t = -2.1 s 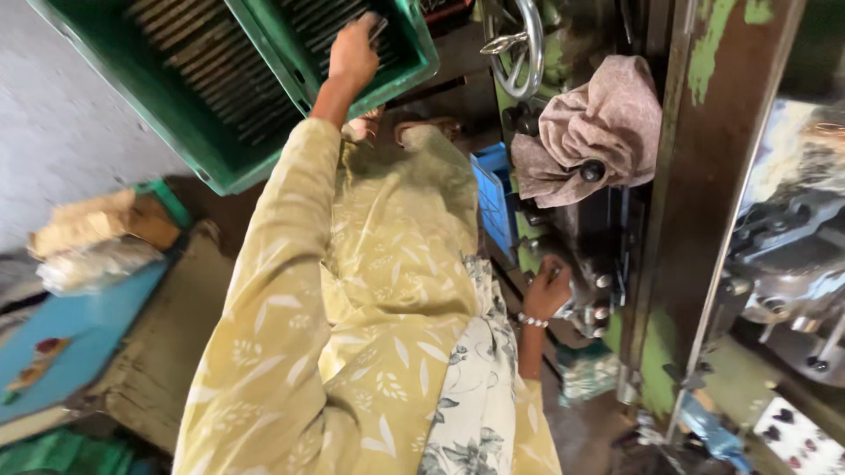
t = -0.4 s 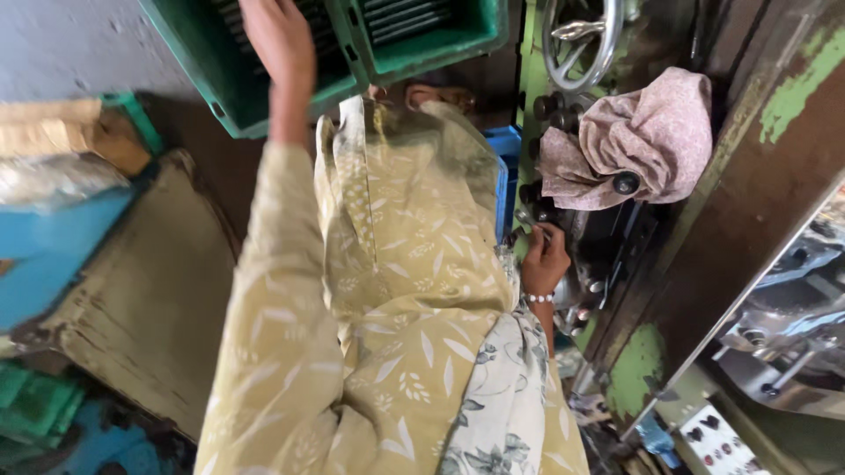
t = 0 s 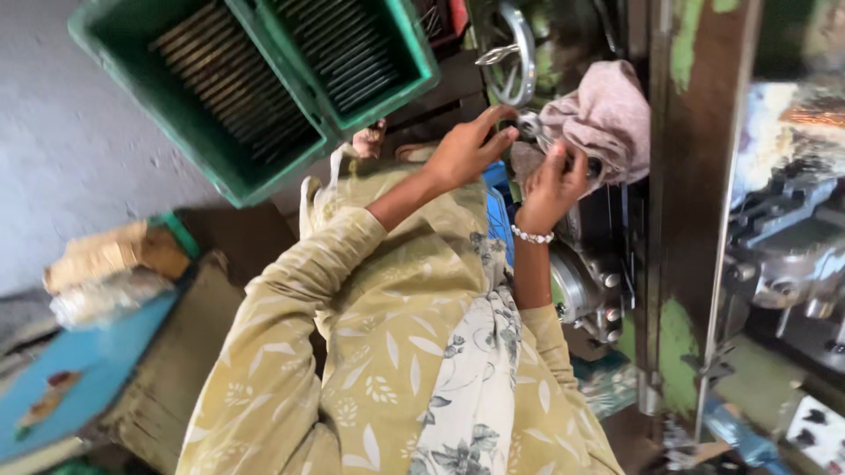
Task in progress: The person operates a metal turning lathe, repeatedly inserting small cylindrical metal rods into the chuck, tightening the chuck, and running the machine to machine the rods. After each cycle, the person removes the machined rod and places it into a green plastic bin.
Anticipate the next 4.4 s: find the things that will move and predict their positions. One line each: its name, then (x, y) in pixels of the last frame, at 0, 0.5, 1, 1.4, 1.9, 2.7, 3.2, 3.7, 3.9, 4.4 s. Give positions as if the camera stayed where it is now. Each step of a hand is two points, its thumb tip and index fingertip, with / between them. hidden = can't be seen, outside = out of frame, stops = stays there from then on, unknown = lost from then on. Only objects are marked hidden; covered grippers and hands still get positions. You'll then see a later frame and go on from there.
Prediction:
metal drive dog clamp: (526, 125) outside outside outside outside hidden outside outside outside outside
small metal wrench: hidden hidden (536, 148) hidden hidden (831, 124) (844, 164) hidden hidden hidden
left hand: (509, 132)/(509, 114) (516, 131)/(536, 126) (533, 154)/(537, 138) (538, 185)/(545, 176) (578, 97)/(570, 97) (780, 89)/(745, 94) (795, 117)/(775, 120) outside outside outside
right hand: (553, 150)/(551, 152) (529, 167)/(536, 158) (549, 166)/(528, 166) (523, 161)/(513, 188) (613, 132)/(622, 127) (827, 121)/(821, 151) outside/(818, 183) (775, 213)/(780, 220) (755, 219)/(756, 225) (770, 222)/(775, 227)

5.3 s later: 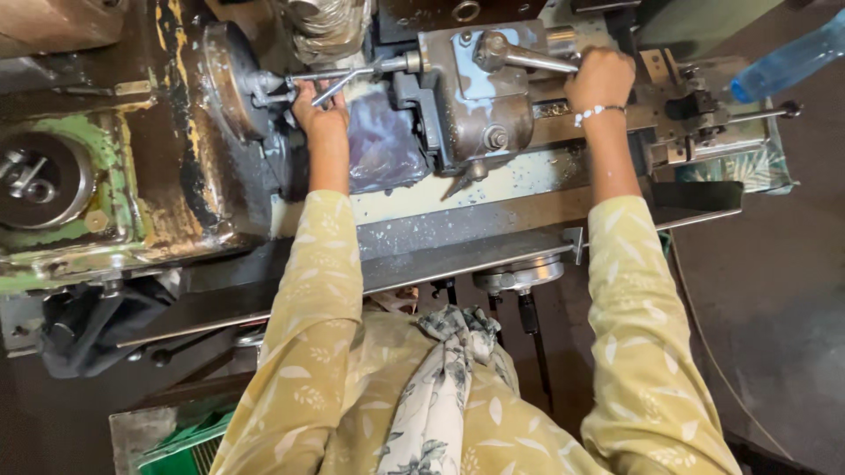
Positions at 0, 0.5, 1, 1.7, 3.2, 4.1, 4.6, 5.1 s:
tailstock lever with black knob: (539, 61) (552, 84) (586, 98) (586, 98) hidden hidden hidden hidden
small steel rod: (330, 75) (339, 95) (343, 86) (343, 86) hidden hidden hidden hidden
small steel rod: (333, 88) (338, 106) (348, 138) (181, 442) (287, 372) hidden hidden hidden
metal drive dog clamp: (291, 87) (299, 106) (300, 92) (300, 92) hidden hidden hidden hidden
metal drive dog clamp: (289, 119) (295, 135) (303, 125) (171, 451) (240, 468) (398, 382) (372, 404) (383, 405)
left hand: (299, 81)/(302, 77) (297, 100)/(306, 94) (316, 97)/(320, 96) (232, 353)/(220, 360) (335, 334)/(328, 337) (302, 352)/(286, 346) (306, 417)/(296, 412) (312, 395)/(316, 394)
right hand: (576, 73)/(587, 67) (575, 91)/(605, 73) (577, 273)/(576, 271) (407, 292)/(406, 274) (387, 314)/(392, 306) (481, 318)/(486, 312) (467, 314)/(472, 308) (473, 310)/(478, 304)

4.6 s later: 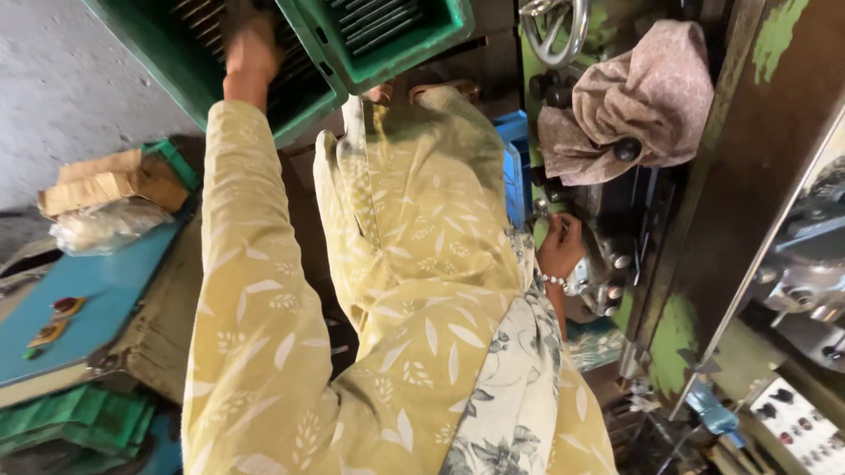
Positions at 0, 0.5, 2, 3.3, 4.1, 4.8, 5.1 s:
small steel rod: hidden hidden (563, 153) (536, 182) (636, 192) (693, 133) (657, 146)
metal drive dog clamp: (543, 208) (537, 215) (618, 146) (594, 188) (624, 182) (701, 130) (736, 129)
small metal wrench: hidden hidden (619, 170) (599, 212) (620, 207) (693, 190) (739, 179)
left hand: (269, 43)/(266, 22) (293, 35)/(292, 39) (611, 143)/(587, 155) (597, 155)/(547, 183) (643, 205)/(652, 178) (684, 174)/(674, 154) (727, 144)/(697, 144)
right hand: (557, 219)/(559, 219) (557, 220)/(561, 222) (592, 179)/(618, 174) (581, 221)/(602, 215) (628, 214)/(622, 201) (634, 184)/(613, 191) (720, 185)/(751, 182)

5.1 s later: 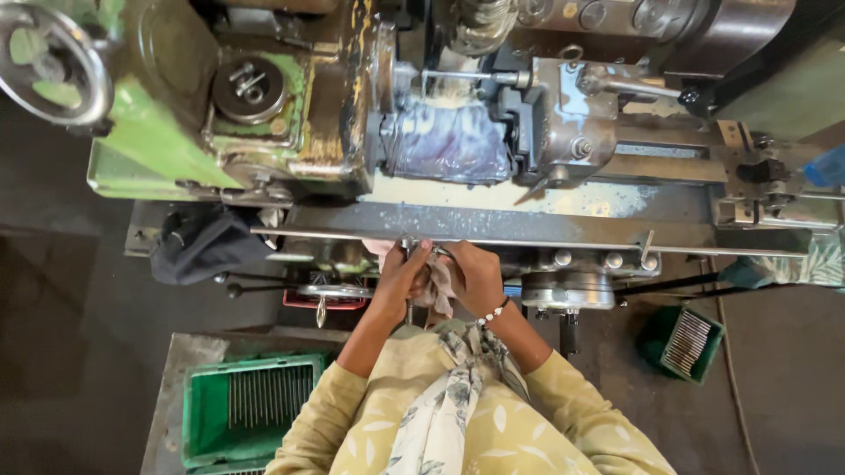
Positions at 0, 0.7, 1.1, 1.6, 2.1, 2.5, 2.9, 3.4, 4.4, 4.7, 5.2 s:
tailstock lever with black knob: (642, 88) (642, 88) (642, 88) (631, 86) (622, 92) (627, 89) (627, 91) (628, 93) (626, 90) (623, 97) (648, 86)
small steel rod: (456, 75) (456, 75) (456, 75) (456, 75) (529, 8) (515, 14) (513, 11) (514, 8) (510, 13) (509, 25) (501, 61)
small steel rod: (408, 284) (449, 199) (530, 105) (486, 89) (483, 80) (472, 58) (472, 59) (477, 59) (475, 57) (475, 65) (487, 71)
metal drive dog clamp: (425, 79) (425, 79) (425, 79) (425, 79) (503, 4) (477, 26) (477, 23) (478, 21) (473, 30) (473, 42) (469, 61)
metal drive dog clamp: (411, 245) (451, 184) (542, 84) (486, 66) (459, 58) (447, 54) (450, 55) (450, 55) (445, 57) (444, 65) (456, 71)
small metal wrench: (441, 249) (482, 217) (543, 140) hidden hidden hidden hidden hidden hidden hidden (733, 158)
left hand: (427, 244)/(427, 255) (464, 211)/(458, 222) (519, 134)/(513, 155) (455, 85)/(454, 89) (446, 84)/(443, 83) (429, 85)/(427, 84) (434, 84)/(431, 87) (436, 84)/(433, 88) (428, 88)/(432, 89) (426, 89)/(433, 93) (417, 112)/(427, 105)
right hand: (444, 258)/(443, 245) (471, 220)/(502, 217) (542, 131)/(558, 156) (631, 107)/(674, 82) (651, 111)/(660, 110) (658, 108)/(664, 105) (660, 112)/(667, 111) (656, 111)/(671, 106) (648, 118)/(667, 119) (640, 127)/(655, 125) (718, 161)/(731, 174)

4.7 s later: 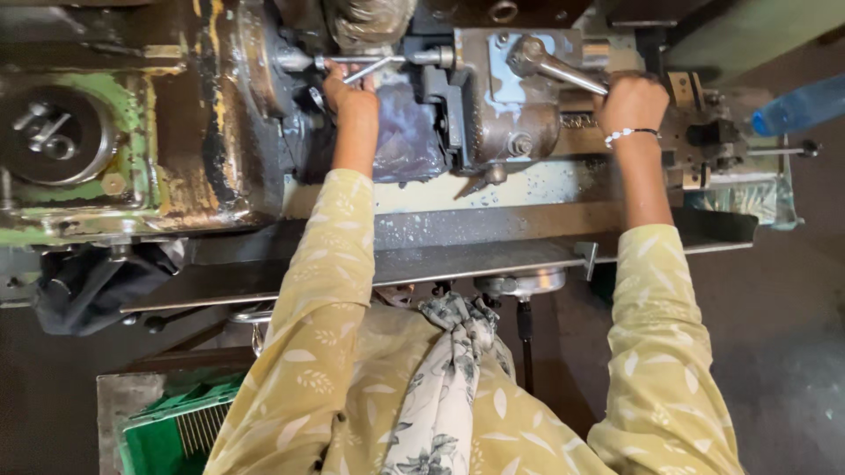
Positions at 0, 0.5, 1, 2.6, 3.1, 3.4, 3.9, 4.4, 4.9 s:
small steel rod: (364, 71) (361, 107) (352, 136) hidden hidden hidden hidden hidden hidden
small steel rod: (362, 59) (380, 66) stops
metal drive dog clamp: (317, 98) (318, 107) (314, 92) (266, 404) (316, 367) (381, 362) (361, 375) (380, 373) (363, 377)
metal drive dog clamp: (319, 63) (338, 70) stops
small metal wrench: hidden (702, 151) hidden hidden (396, 315) hidden hidden hidden hidden
left hand: (324, 55)/(336, 58) (321, 86)/(333, 75) (343, 84)/(343, 92) (303, 349)/(305, 359) (288, 359)/(280, 351) unknown
right hand: (596, 96)/(614, 94) (683, 156)/(699, 170) (519, 265)/(520, 262) (339, 324)/(345, 339) (380, 314)/(388, 308) (439, 327)/(444, 324) (420, 334)/(423, 329) (433, 333)/(435, 327) (416, 335)/(421, 330)

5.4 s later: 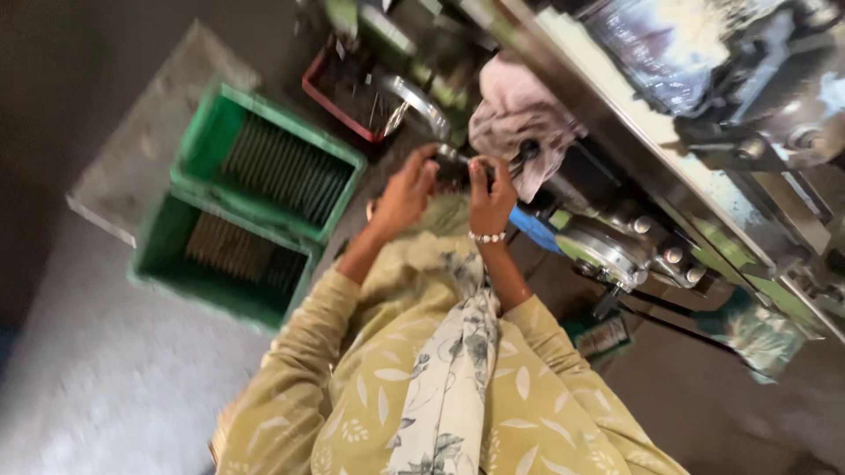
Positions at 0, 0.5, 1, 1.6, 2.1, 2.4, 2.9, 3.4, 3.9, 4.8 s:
tailstock lever with black knob: hidden outside outside outside outside outside outside outside outside (796, 21)
small steel rod: (433, 164) (417, 200) hidden hidden hidden hidden (409, 189) (502, 90) (537, 84) outside
metal drive dog clamp: (448, 154) (425, 193) (402, 234) hidden hidden hidden (411, 182) (506, 75) (566, 27) hidden
small metal wrench: (467, 161) (440, 198) hidden hidden hidden hidden hidden (594, 99) hidden hidden
left hand: (427, 165)/(430, 149) (410, 188)/(414, 185) (419, 247)/(412, 225) (388, 186)/(378, 176) unknown
right hand: (473, 164)/(474, 163) (431, 204)/(436, 195) (410, 229)/(412, 242) (398, 202)/(399, 200) unknown

